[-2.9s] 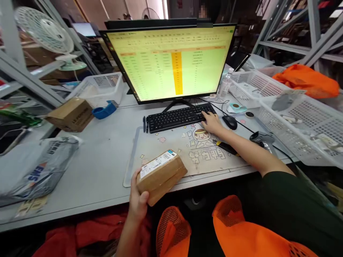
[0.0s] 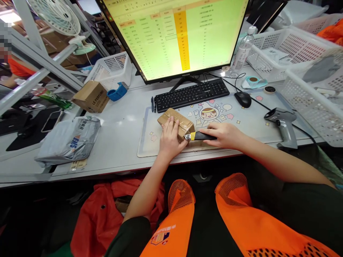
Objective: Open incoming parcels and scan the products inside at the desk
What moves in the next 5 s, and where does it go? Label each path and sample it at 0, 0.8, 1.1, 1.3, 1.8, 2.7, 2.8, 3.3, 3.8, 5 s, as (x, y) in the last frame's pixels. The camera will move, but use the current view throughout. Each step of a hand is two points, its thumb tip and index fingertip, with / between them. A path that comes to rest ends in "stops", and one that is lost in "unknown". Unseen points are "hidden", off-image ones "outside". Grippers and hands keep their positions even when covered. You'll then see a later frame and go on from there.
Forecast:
small brown cardboard parcel: (176, 124) (177, 132) (179, 133) (173, 133) (173, 131) (177, 131) (181, 133) (181, 132) (180, 136) (185, 136)
black and yellow utility knife: (200, 136) (235, 129) (231, 136) (223, 145) (195, 149) (191, 146) (190, 146) (230, 112) (227, 134) (227, 134)
left hand: (186, 138)/(179, 120) (167, 141)/(171, 132) (171, 139)/(174, 127) (163, 140)/(171, 128) (182, 147)/(175, 132) (182, 148)/(161, 126) (182, 150)/(162, 126) (178, 143)/(171, 122) (182, 125)/(183, 117) (185, 140)/(178, 130)
right hand: (204, 140)/(198, 130) (234, 133)/(234, 124) (230, 140)/(228, 130) (223, 149)/(219, 138) (199, 153)/(194, 142) (195, 148)/(190, 137) (193, 148)/(188, 138) (229, 115)/(231, 109) (189, 137)/(185, 123) (196, 146)/(190, 141)

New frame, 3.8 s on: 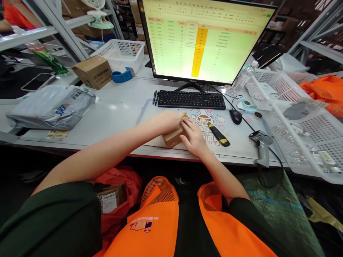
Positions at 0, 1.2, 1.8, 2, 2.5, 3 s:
small brown cardboard parcel: (175, 133) (179, 134) (178, 136) (181, 134) (184, 138) (167, 130)
clear bubble wrap bag: hidden (180, 130) (178, 133) (181, 131) (185, 136) (202, 130)
left hand: (179, 124)/(182, 117) (178, 137)/(174, 126) (156, 136)/(157, 123) (159, 143)/(153, 123) (180, 157)/(153, 131) (165, 148)/(144, 130)
right hand: (183, 136)/(182, 122) (188, 144)/(184, 139) (183, 129)/(187, 130) (197, 120)/(201, 123) (194, 130)/(193, 132) (202, 112)/(205, 113)

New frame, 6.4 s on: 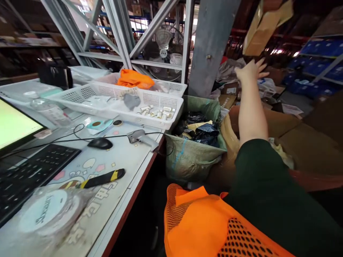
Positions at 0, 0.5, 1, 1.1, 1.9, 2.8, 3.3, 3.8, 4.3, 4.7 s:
grey handheld barcode scanner: (144, 138) (144, 138) (141, 138) (142, 136) (109, 176) (121, 157) (135, 144) stops

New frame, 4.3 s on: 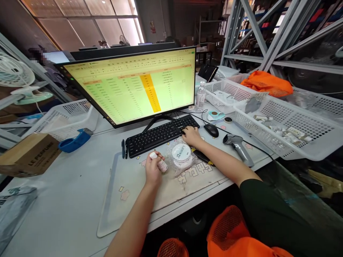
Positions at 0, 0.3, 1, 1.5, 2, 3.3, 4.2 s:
small white bottle: (159, 162) (160, 163) (160, 163) (161, 162) (163, 163) (177, 157) hidden
left hand: (161, 158)/(157, 154) (161, 158)/(158, 154) (161, 158)/(158, 154) (163, 158)/(161, 155) (164, 159)/(163, 156) (182, 167)/(170, 150) (184, 165)/(178, 152)
right hand: (183, 134)/(183, 132) (183, 134)/(183, 130) (183, 132)/(183, 127) (171, 128)/(171, 125) (180, 137)/(180, 132) (172, 163)/(173, 159) (267, 97)/(268, 107)

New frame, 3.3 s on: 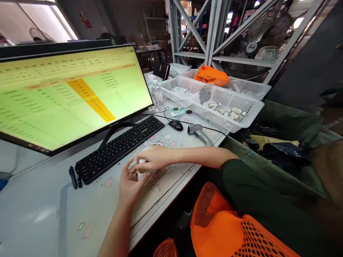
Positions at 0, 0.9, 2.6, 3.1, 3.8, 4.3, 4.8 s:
clear bubble wrap bag: hidden (152, 161) hidden (299, 135) hidden hidden hidden
round white-pink compact: hidden (155, 165) (137, 171) (140, 177) (113, 171) (127, 170) (118, 174)
round mint-lidded compact: hidden (150, 156) (126, 162) (131, 159) hidden hidden hidden
left hand: (149, 172)/(134, 159) (154, 169)/(145, 158) (145, 171)/(139, 160) (143, 171)/(139, 162) (93, 171)/(121, 158) (137, 174)/(119, 159) (105, 173)/(124, 159)
right hand: (135, 172)/(137, 168) (209, 88)/(212, 96) unknown

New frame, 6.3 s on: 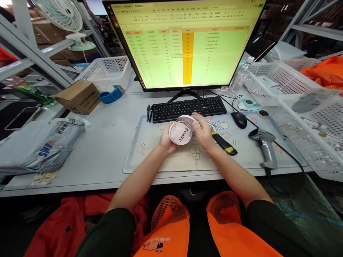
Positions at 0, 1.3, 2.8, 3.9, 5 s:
grey handheld barcode scanner: (265, 146) (265, 146) (265, 146) (265, 146) (243, 161)
round white-pink compact: (181, 132) (174, 126) (181, 135) (190, 133) (201, 142)
left hand: (171, 120)/(183, 123) (163, 123)/(175, 122) (180, 125)/(188, 126) (194, 136)/(184, 118) (200, 148)/(198, 133)
right hand: (193, 122)/(187, 123) (169, 153)/(168, 129) (178, 143)/(175, 125) (193, 118)/(187, 119) (242, 170)/(242, 163)

